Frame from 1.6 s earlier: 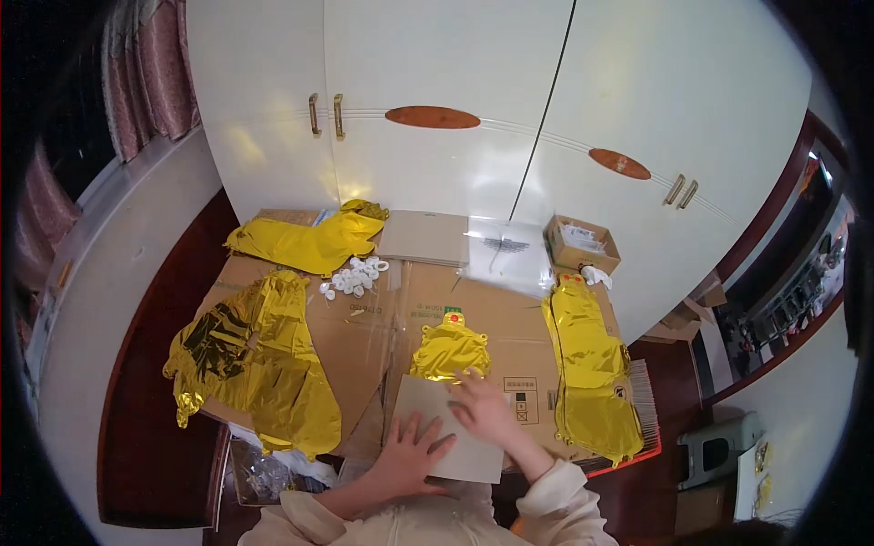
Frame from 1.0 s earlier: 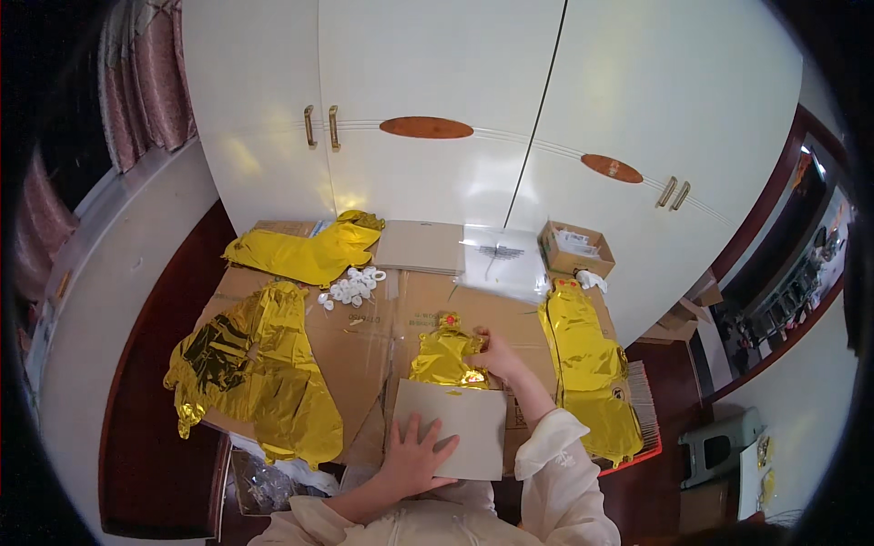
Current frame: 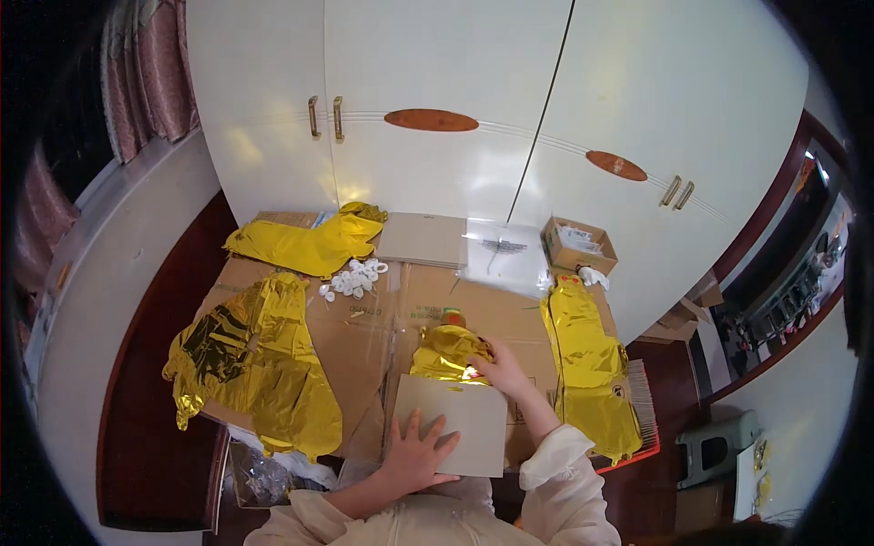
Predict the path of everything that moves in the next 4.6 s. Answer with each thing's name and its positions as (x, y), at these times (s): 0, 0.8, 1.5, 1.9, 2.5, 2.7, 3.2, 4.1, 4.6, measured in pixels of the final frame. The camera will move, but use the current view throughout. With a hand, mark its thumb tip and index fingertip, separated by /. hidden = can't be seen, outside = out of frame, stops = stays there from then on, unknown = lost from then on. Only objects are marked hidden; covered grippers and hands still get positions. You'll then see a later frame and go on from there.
right hand: (472, 349)/(468, 341) (461, 347)/(455, 331) (450, 361)/(453, 335) (450, 356)/(455, 332) (442, 366)/(440, 355) (438, 381)/(432, 359) (435, 381)/(427, 354) (450, 361)/(455, 335) (448, 361)/(450, 335)

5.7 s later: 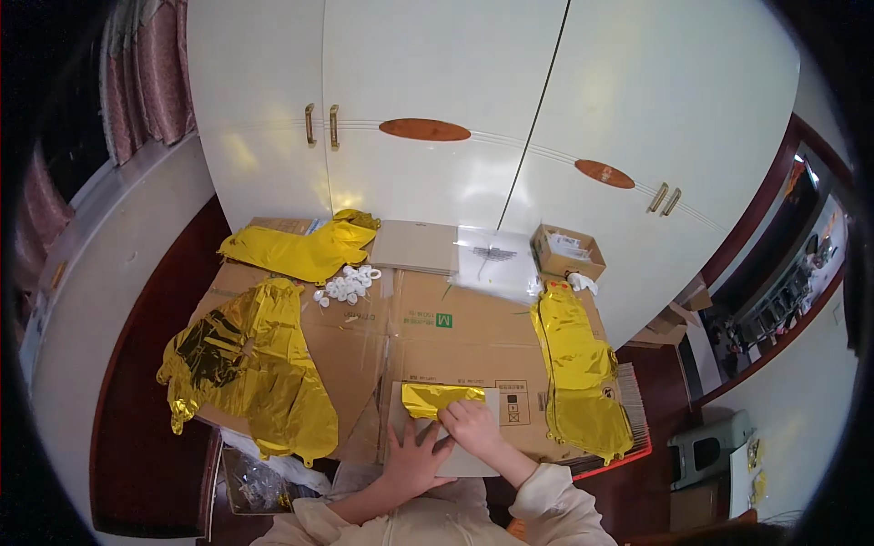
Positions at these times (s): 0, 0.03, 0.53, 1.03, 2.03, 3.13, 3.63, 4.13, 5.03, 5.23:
gold foil balloon: (438, 400) (438, 400) (438, 400) (438, 401) (443, 414) (436, 411) (454, 412) (447, 411) stops
left hand: (453, 479)/(452, 441) (453, 479)/(452, 441) (453, 480)/(451, 443) (452, 480)/(451, 443) (435, 415)/(445, 390) (411, 415)/(403, 383) (455, 418)/(468, 389) (457, 427)/(470, 399) (459, 435)/(476, 414) (461, 435)/(475, 415)
right hand: (448, 423)/(448, 419) (447, 423)/(448, 419) (449, 428)/(443, 415) (443, 430)/(435, 414) (453, 412)/(456, 385) (451, 425)/(470, 388) (438, 474)/(440, 447) (440, 476)/(429, 457) (437, 476)/(429, 460) (480, 424)/(480, 414)

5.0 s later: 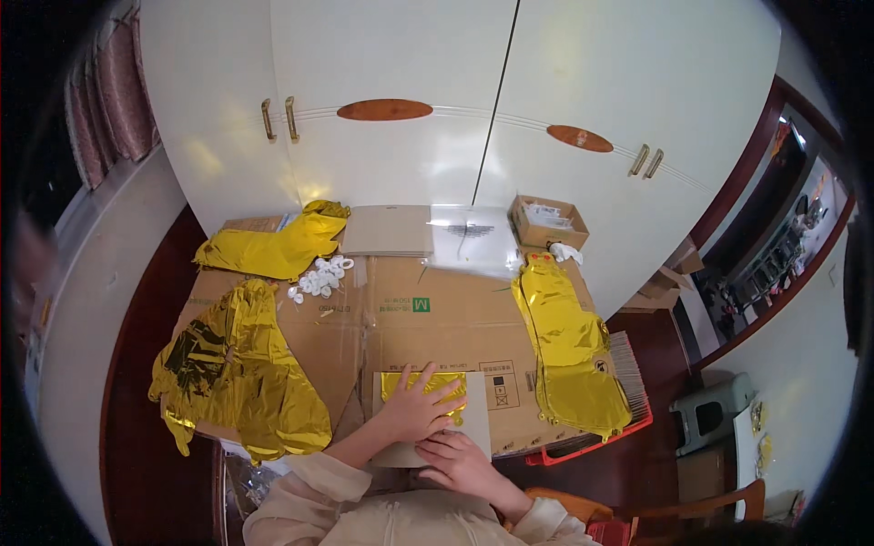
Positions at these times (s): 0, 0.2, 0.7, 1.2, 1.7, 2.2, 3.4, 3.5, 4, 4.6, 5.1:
gold foil balloon: (430, 396) (429, 396) (442, 391) (437, 352) (428, 351) (428, 351) (433, 358) (434, 359) (437, 362) (438, 372) (437, 385)
left hand: (449, 422)/(463, 398) (450, 422)/(463, 400) (437, 408)/(447, 369) (433, 354)/(429, 325) (420, 348)/(424, 322) (420, 351)/(424, 325) (418, 356)/(417, 342) (417, 356)/(417, 344) (417, 365)/(418, 353) (420, 372)/(421, 365) (417, 391)/(420, 379)
right hand: (429, 466)/(419, 451) (468, 409)/(468, 398) (461, 473)/(460, 420) (474, 468)/(457, 442) (464, 396)/(465, 376) (462, 392)/(461, 371) (467, 466)/(446, 433) (466, 465)/(445, 432) (435, 428)/(437, 394) (428, 420)/(429, 390) (436, 415)/(438, 403)

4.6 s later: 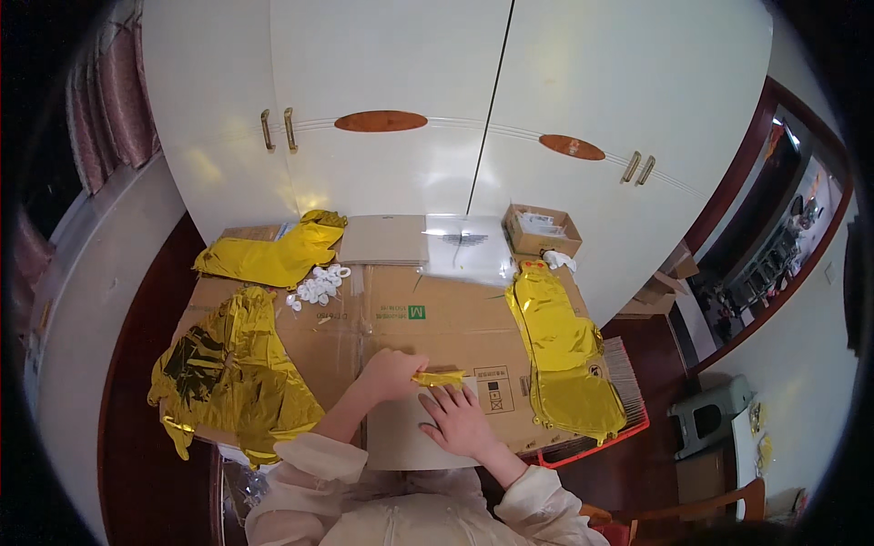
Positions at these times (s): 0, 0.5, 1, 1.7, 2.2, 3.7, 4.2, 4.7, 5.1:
gold foil balloon: (433, 378) (432, 391) (428, 393) (428, 394) (427, 402) (424, 399) (422, 420) (422, 434) (418, 441)
gray cardboard backing card: (422, 425) (422, 429) (422, 429) (422, 429) (422, 429) (422, 431) (508, 445) (500, 368) (501, 373)
left hand: (415, 378)/(416, 371) (413, 396)/(416, 384) (412, 404)/(414, 394) (436, 399)/(447, 376) (440, 401)/(452, 379) (412, 417)/(416, 369) (415, 428)/(432, 400) (421, 477)/(429, 428) (407, 467)/(417, 442)
right hand: (424, 425)/(424, 395) (431, 420)/(433, 408) (440, 422)/(441, 411) (443, 414)/(438, 406) (450, 425)/(447, 410) (449, 468)/(438, 437) (569, 456)/(557, 444) (498, 431)/(498, 399) (452, 478)/(444, 425)

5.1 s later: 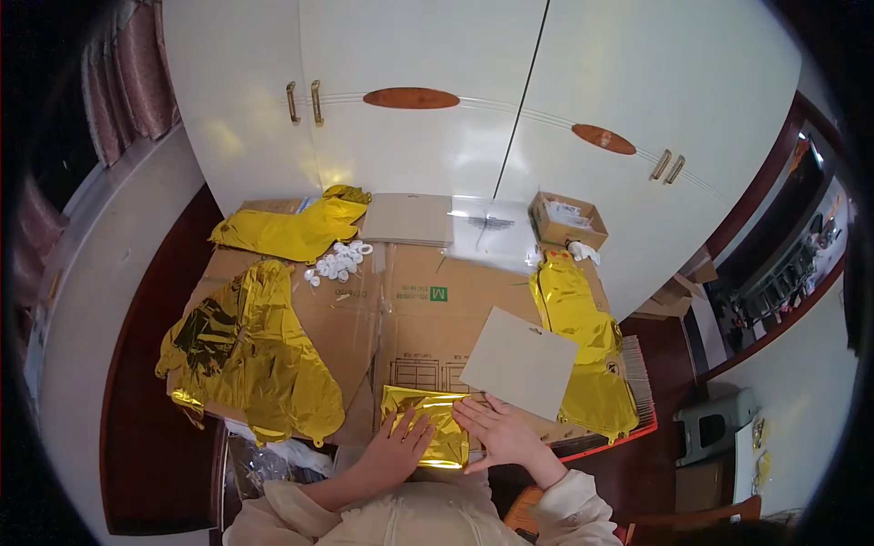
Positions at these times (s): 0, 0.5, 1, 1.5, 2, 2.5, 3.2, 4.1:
gold foil balloon: (430, 427) (430, 424) (430, 423) (435, 425) (374, 383) (431, 395) (329, 370) (450, 416)
gray cardboard backing card: (519, 363) (519, 363) (519, 363) (521, 363) (522, 400) (471, 386) (474, 380) (451, 404)
left hand: (417, 453)/(429, 428) (426, 452)/(438, 427) (426, 452)/(438, 429) (414, 448)/(424, 429) (339, 391)/(363, 383) (404, 397)/(420, 396) (307, 384)/(324, 369) (445, 435)/(452, 421)
right hand: (461, 467)/(458, 412) (455, 431)/(455, 392) (457, 432)/(455, 391) (497, 451)/(513, 393) (551, 444)/(541, 429) (488, 390)/(487, 373) (469, 435)/(458, 407) (464, 403)/(458, 374)

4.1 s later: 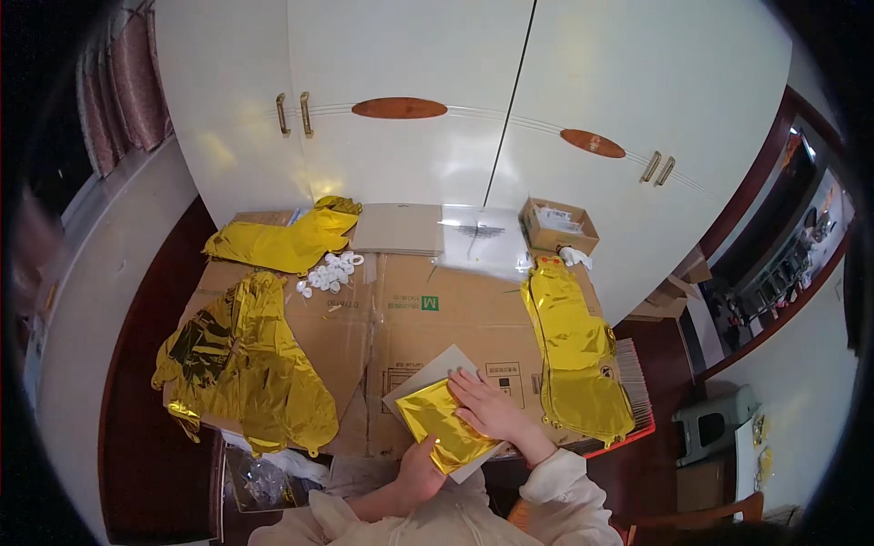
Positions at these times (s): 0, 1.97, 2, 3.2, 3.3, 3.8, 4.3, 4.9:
gold foil balloon: (444, 425) (430, 436) (430, 436) (422, 433) stops
gray cardboard backing card: (445, 412) (429, 423) (429, 423) (420, 422) stops
left hand: (440, 443)/(447, 429) (434, 453)/(448, 454) (434, 453)/(449, 455) (428, 462)/(435, 462) (429, 462)/(435, 460) (429, 462)/(435, 458) (425, 460)/(434, 458) (451, 459)/(441, 422)
right hand: (458, 412)/(451, 383) (434, 407)/(424, 380) (434, 406)/(424, 379) (482, 436)/(459, 420) (480, 435)/(458, 418) (431, 413)/(421, 383) stops

